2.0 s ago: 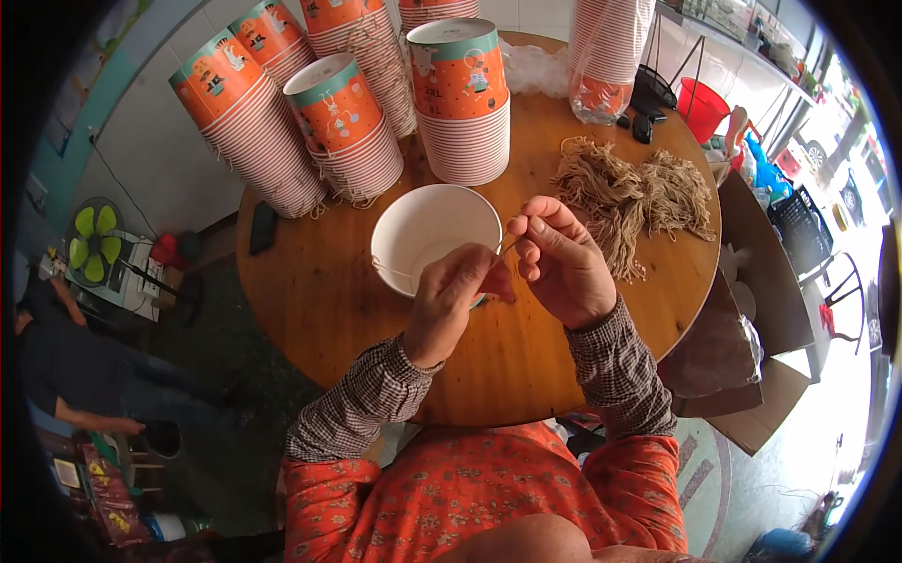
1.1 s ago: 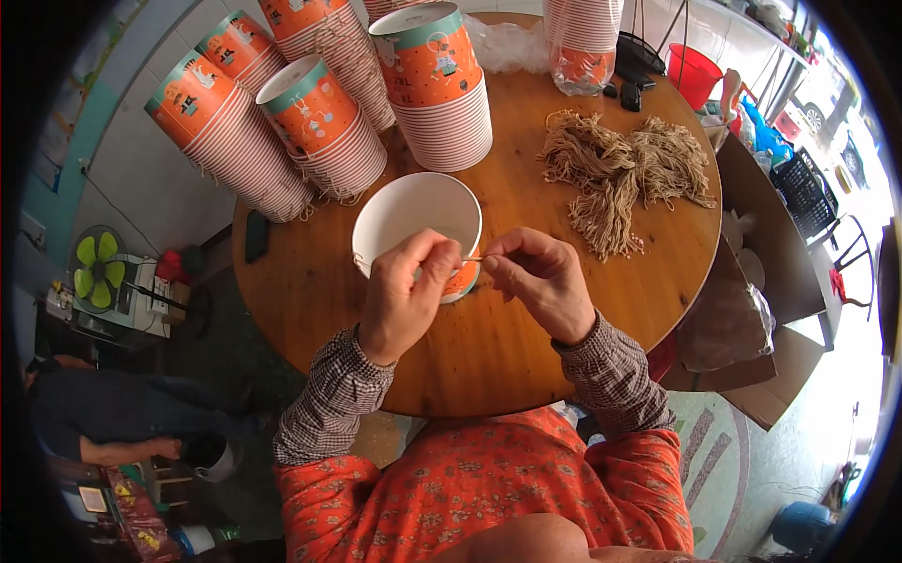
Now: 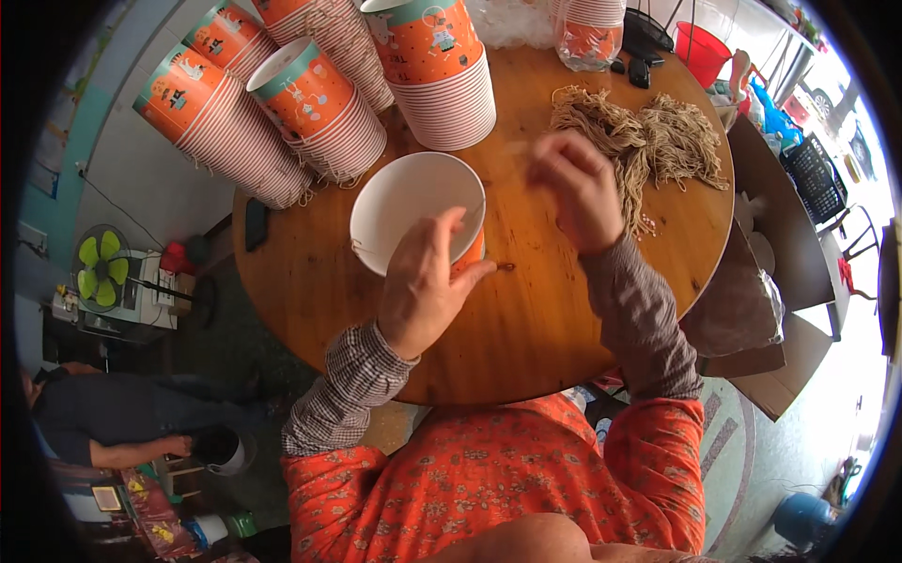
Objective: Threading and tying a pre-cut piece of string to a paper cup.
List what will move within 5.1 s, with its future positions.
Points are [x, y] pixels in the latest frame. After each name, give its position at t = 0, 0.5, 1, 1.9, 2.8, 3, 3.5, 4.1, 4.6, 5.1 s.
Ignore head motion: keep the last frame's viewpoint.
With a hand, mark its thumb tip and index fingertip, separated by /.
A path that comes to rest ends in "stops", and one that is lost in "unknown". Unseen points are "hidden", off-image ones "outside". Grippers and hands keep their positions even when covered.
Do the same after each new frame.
orange paper cup: [419, 215] [415, 217] [403, 226] [408, 225] [413, 215] [410, 216] [412, 222] [413, 222] [408, 227] [406, 230]
piece of tan string: [486, 176] [460, 160] [446, 175] [434, 185] [437, 211] [442, 210] [438, 213] [456, 220] [458, 222] [457, 214]
left hand: [478, 254]/[466, 224] [395, 236]/[388, 225] [385, 242]/[376, 231] [408, 263]/[397, 258] [435, 255]/[434, 236] [432, 253]/[429, 240] [425, 255]/[417, 252] [436, 255]/[438, 243] [435, 243]/[440, 234] [445, 254]/[447, 253]
right hand: [543, 156]/[537, 155] [488, 205]/[488, 199] [445, 250]/[448, 242] [435, 316]/[434, 309] [491, 228]/[491, 227] [466, 244]/[465, 242] [462, 247]/[466, 243] [460, 254]/[466, 244] [466, 255]/[468, 244] [464, 261]/[465, 250]

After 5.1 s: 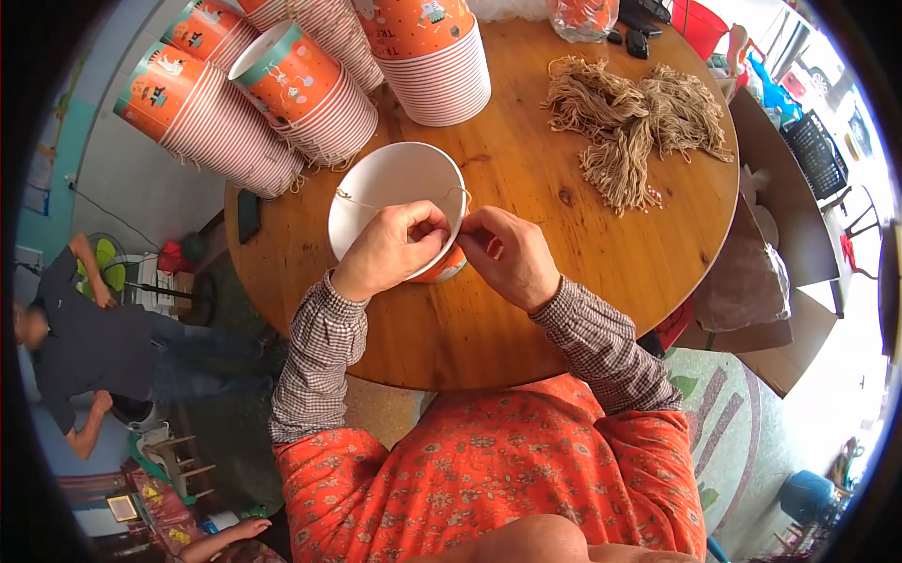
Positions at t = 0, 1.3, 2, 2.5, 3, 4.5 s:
piece of tan string: [454, 190] [455, 208] [463, 219] [470, 220] [453, 223] [457, 226]
left hand: [443, 233]/[445, 232] [444, 223]/[444, 218] [460, 225]/[463, 227] [456, 228]/[458, 234] [454, 219]/[467, 223] [441, 217]/[455, 224]
right hand: [464, 239]/[464, 227] [492, 221]/[486, 204] [503, 215]/[496, 199] [502, 216]/[504, 216] [468, 235]/[468, 223] [465, 233]/[467, 223]

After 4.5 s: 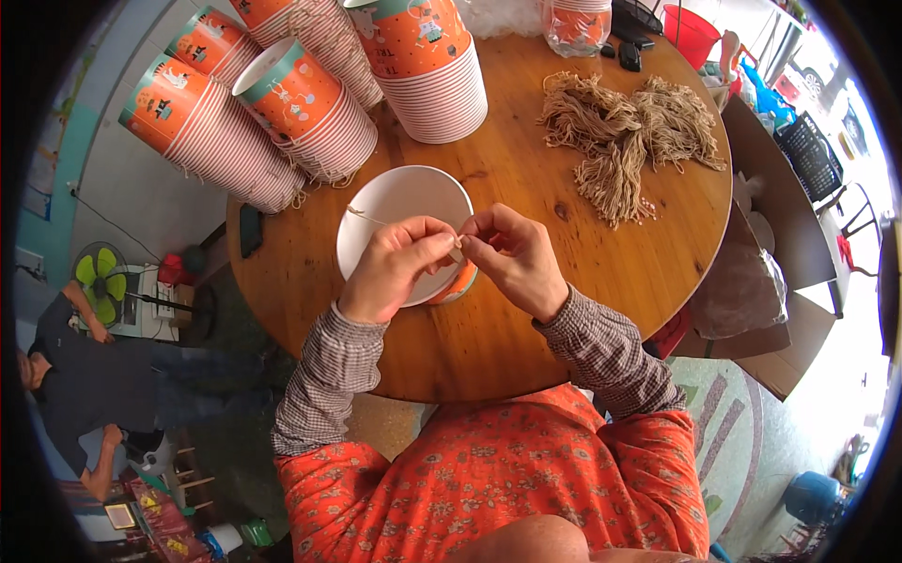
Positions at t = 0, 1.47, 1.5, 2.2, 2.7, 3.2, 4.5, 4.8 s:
orange paper cup: [407, 232] [407, 232] [407, 232] [404, 245] [383, 251] [386, 239] [274, 29] [279, 86]
piece of tan string: [457, 241] [453, 240] [453, 239] [438, 258] [400, 225] [412, 208] hidden hidden
left hand: [442, 231]/[455, 238] [440, 242]/[445, 242] [440, 242]/[446, 242] [429, 270]/[433, 262] [417, 285]/[420, 276] [413, 280]/[414, 269] [233, 108]/[238, 104] [278, 148]/[277, 144]
right hand: [464, 247]/[466, 237] [466, 221]/[468, 222] [467, 220]/[469, 220] [447, 224]/[448, 225] [425, 248]/[425, 238] [427, 248]/[438, 236] [489, 229]/[474, 195] [476, 244]/[460, 218]

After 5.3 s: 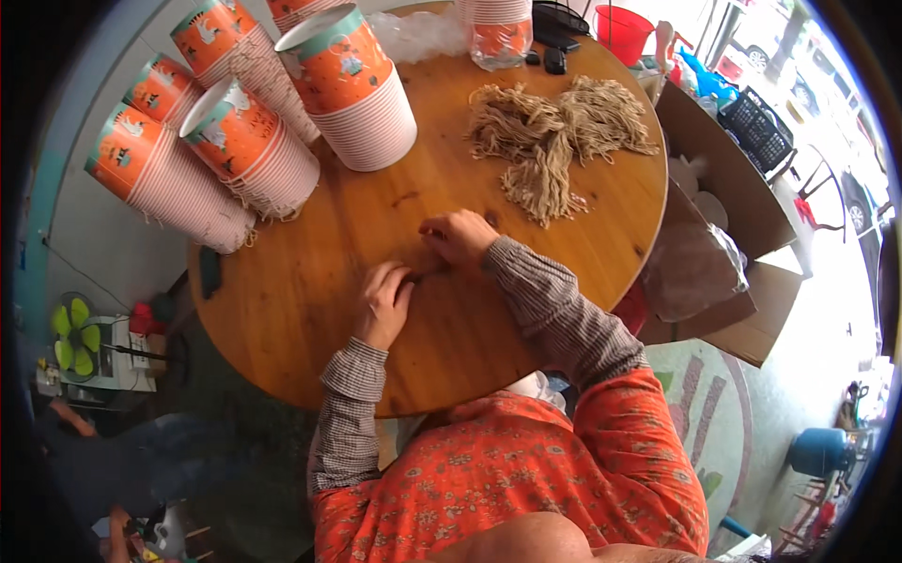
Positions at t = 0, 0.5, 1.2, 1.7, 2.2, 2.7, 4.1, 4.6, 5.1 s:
orange paper cup: [335, 59] [335, 59] [335, 59] [310, 29] [302, 69] [359, 190] stops
piece of tan string: hidden hidden hidden hidden hidden hidden [481, 164] [499, 187] [454, 194]
left hand: [407, 283]/[404, 269] [390, 277]/[388, 272] [335, 171]/[318, 154] [265, 40]/[263, 34] [224, 106]/[233, 79] [299, 265]/[279, 240] [414, 267]/[423, 262] [417, 267]/[426, 263] [385, 252]/[411, 251]
right hand: [427, 238]/[425, 231] [496, 167]/[496, 163] [418, 105]/[424, 89] outside [326, 14]/outside [487, 161]/[491, 157] [443, 195]/[448, 197] [499, 176]/[497, 173] [419, 238]/[419, 230]

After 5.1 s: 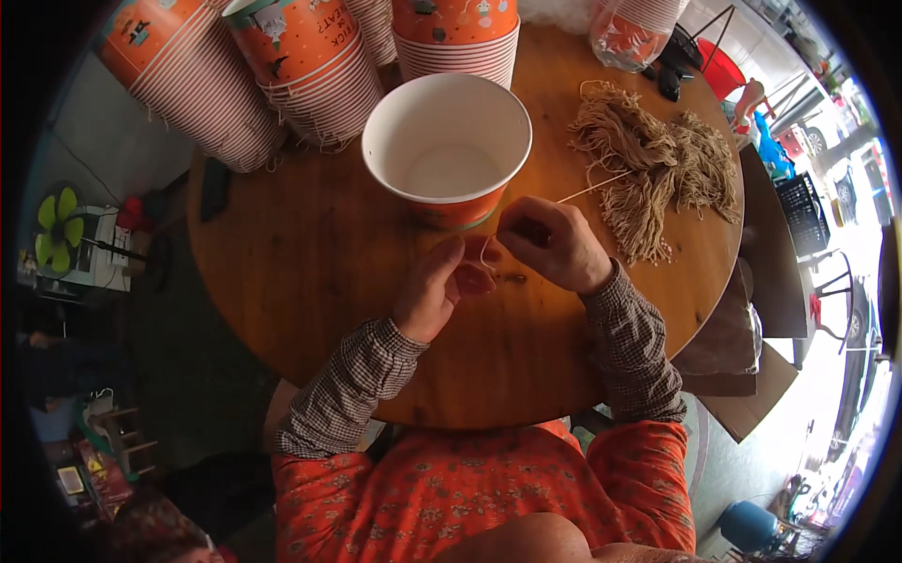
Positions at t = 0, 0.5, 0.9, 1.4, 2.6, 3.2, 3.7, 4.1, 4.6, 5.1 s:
orange paper cup: [448, 148] [448, 148] [448, 148] [448, 148] [444, 134] [442, 200] [434, 202] [416, 207] [408, 206] [368, 215]
piece of tan string: [567, 198] [569, 203] [555, 220] [551, 222] [567, 219] [592, 201] [588, 204] [571, 213] [572, 215] [564, 233]
left hand: [459, 236]/[487, 242] [478, 263]/[491, 275] [468, 257]/[476, 269] [465, 255]/[463, 272] [541, 173]/[531, 115] [433, 238]/[429, 212] [443, 253]/[440, 229] [462, 230]/[471, 206] [456, 206]/[458, 206] [408, 196]/[410, 195]
right hand: [511, 235]/[512, 226] [518, 239]/[515, 230] [491, 262]/[488, 258] [484, 266]/[484, 260] [580, 169]/[574, 173] [509, 220]/[510, 214] [500, 230]/[503, 227] [487, 238]/[492, 227] [486, 241]/[489, 228] [457, 247]/[449, 224]

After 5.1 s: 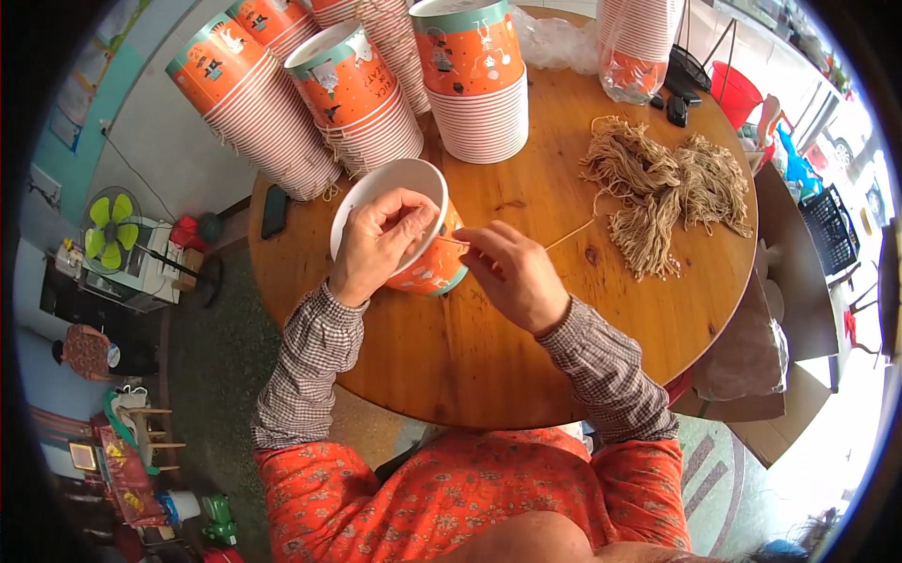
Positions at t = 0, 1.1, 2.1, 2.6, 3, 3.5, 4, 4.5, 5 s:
orange paper cup: [400, 228] [444, 232] stops
piece of tan string: [557, 242] [515, 280] [517, 279] [538, 246] [500, 240] [492, 236] [493, 233] [493, 231] [493, 239]
left hand: [430, 214]/[433, 214] [477, 218]/[487, 232] [484, 230]/[488, 236] [470, 206]/[482, 216] [495, 235]/[502, 239] [483, 222]/[491, 225] [483, 225]/[485, 227] [480, 229]/[479, 226] [480, 233]/[483, 233]
right hand: [470, 256]/[463, 237] [502, 232]/[500, 216] [514, 218]/[516, 211] [506, 238]/[506, 229] [500, 229]/[499, 223] [494, 231]/[495, 228] [502, 239]/[504, 239] stops

